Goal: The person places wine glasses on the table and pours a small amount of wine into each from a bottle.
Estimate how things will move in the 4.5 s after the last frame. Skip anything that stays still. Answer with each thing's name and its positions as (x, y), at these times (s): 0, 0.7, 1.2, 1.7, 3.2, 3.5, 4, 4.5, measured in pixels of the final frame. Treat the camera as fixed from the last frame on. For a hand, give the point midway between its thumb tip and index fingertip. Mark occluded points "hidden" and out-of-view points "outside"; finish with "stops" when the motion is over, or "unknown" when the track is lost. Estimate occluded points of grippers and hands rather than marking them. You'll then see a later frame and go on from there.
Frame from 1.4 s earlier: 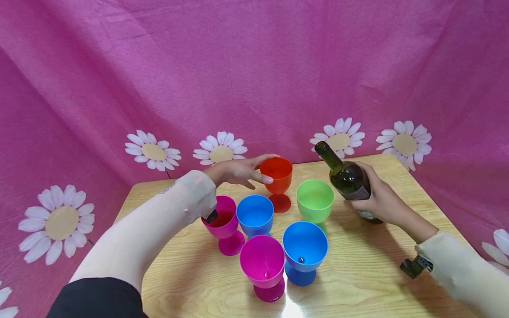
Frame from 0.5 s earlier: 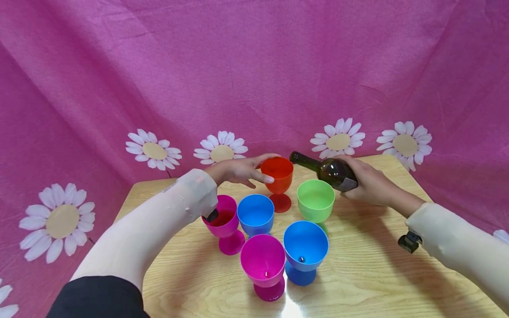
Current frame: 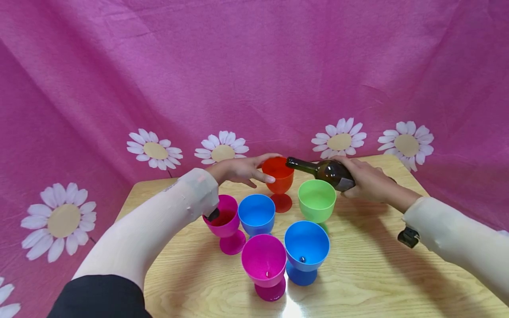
dark green wine bottle: (341, 175) (346, 172) (347, 170) (349, 169) stops
right hand: (335, 176) (339, 172) (341, 170) stops

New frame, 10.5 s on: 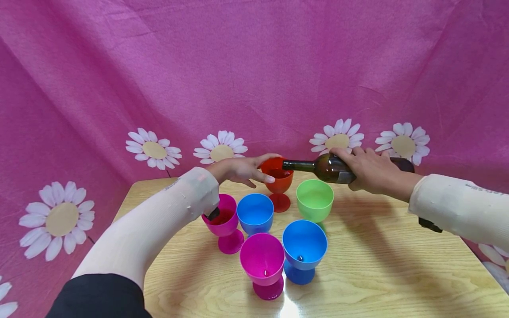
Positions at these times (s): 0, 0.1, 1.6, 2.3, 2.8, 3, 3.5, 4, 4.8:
dark green wine bottle: (347, 169) (347, 169) (342, 176) (341, 172) (345, 173) (345, 174) (347, 178) (349, 186) (354, 202)
right hand: (338, 169) (338, 170) (336, 176) (337, 173) (341, 172) (341, 173) (344, 177) (345, 184) (350, 197)

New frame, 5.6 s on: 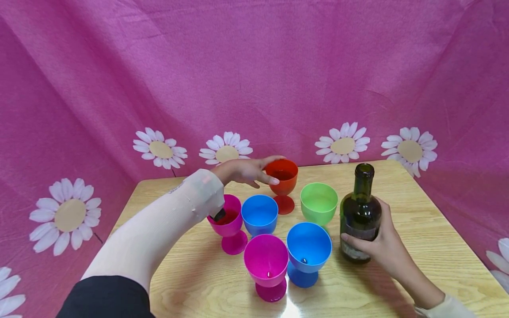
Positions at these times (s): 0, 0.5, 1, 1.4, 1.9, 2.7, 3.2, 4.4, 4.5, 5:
dark green wine bottle: (360, 216) (363, 220) (370, 223) (370, 222) (370, 222) (369, 222) hidden (371, 223) stops
left hand: (284, 170) (284, 170) (284, 170) (283, 168) (277, 164) (265, 189) (263, 203) (262, 208) stops
right hand: (355, 211) (357, 215) (362, 218) stops

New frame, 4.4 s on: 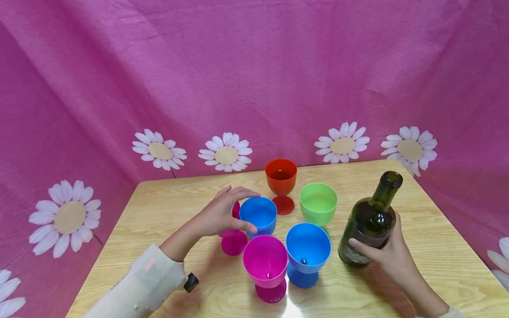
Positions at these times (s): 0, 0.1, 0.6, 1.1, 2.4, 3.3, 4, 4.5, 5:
dark green wine bottle: (371, 223) (371, 222) (373, 220) (369, 218) (350, 219) (350, 217) stops
right hand: (363, 218) (362, 218) (365, 214) (362, 215) (341, 217) (340, 215) (339, 211) stops

